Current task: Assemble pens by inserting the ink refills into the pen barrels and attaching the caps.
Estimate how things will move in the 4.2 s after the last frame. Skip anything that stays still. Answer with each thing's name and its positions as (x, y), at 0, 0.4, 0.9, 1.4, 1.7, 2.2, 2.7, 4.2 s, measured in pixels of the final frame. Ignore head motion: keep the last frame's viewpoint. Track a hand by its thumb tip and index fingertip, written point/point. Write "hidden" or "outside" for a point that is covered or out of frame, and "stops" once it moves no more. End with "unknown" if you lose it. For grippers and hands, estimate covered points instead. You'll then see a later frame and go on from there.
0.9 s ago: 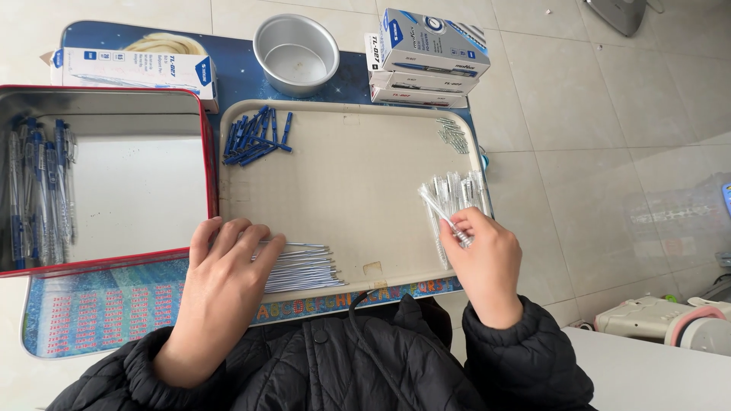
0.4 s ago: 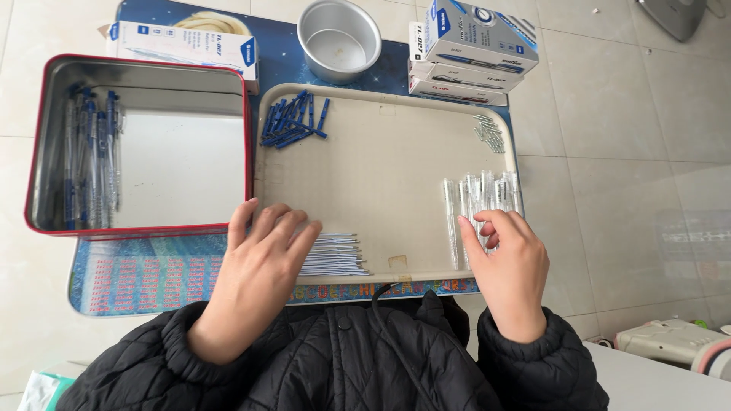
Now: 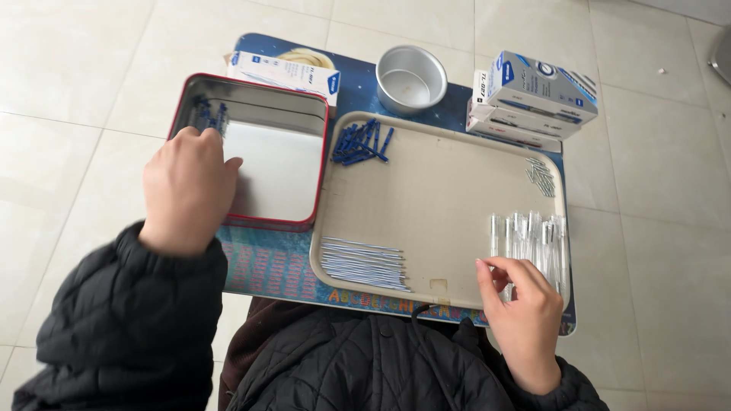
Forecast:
clear pen barrel: hidden (251, 131) (469, 268) (456, 273) (454, 272) (460, 276) (467, 275) (529, 259)
blue pen cap with clip: hidden (258, 108) (462, 254) (433, 259) (428, 258) (425, 260) (413, 202) hidden
left hand: (239, 166)/(220, 163) (241, 157)/(230, 164) (464, 300)/(451, 279) (427, 258)/(425, 255) (416, 248)/(405, 253) (412, 244)/(407, 252) (393, 207)/(393, 212) (391, 246)/(401, 245)
right hand: (483, 266)/(483, 271) (478, 267)/(477, 273) (468, 285)/(466, 275) (463, 284)/(455, 267) (462, 284)/(456, 269) (460, 284)/(452, 270) (464, 281)/(457, 264) (528, 264)/(517, 249)

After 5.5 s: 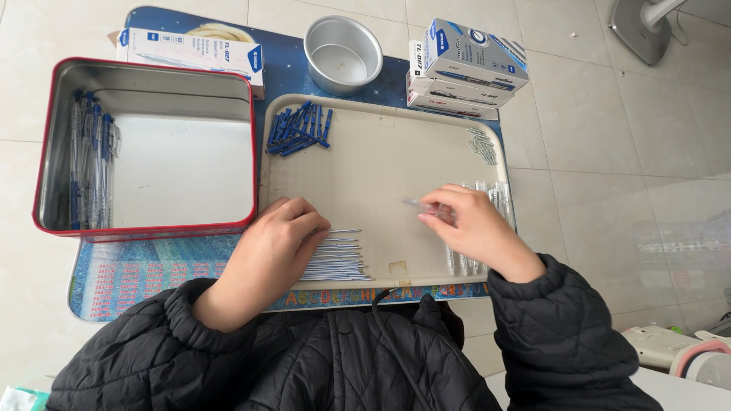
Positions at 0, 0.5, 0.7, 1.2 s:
clear pen barrel: (434, 210) (451, 220) (450, 219) (440, 224)
right hand: (429, 219)/(422, 210) (450, 236)/(444, 218) (452, 234)/(447, 220) (445, 231)/(437, 225)

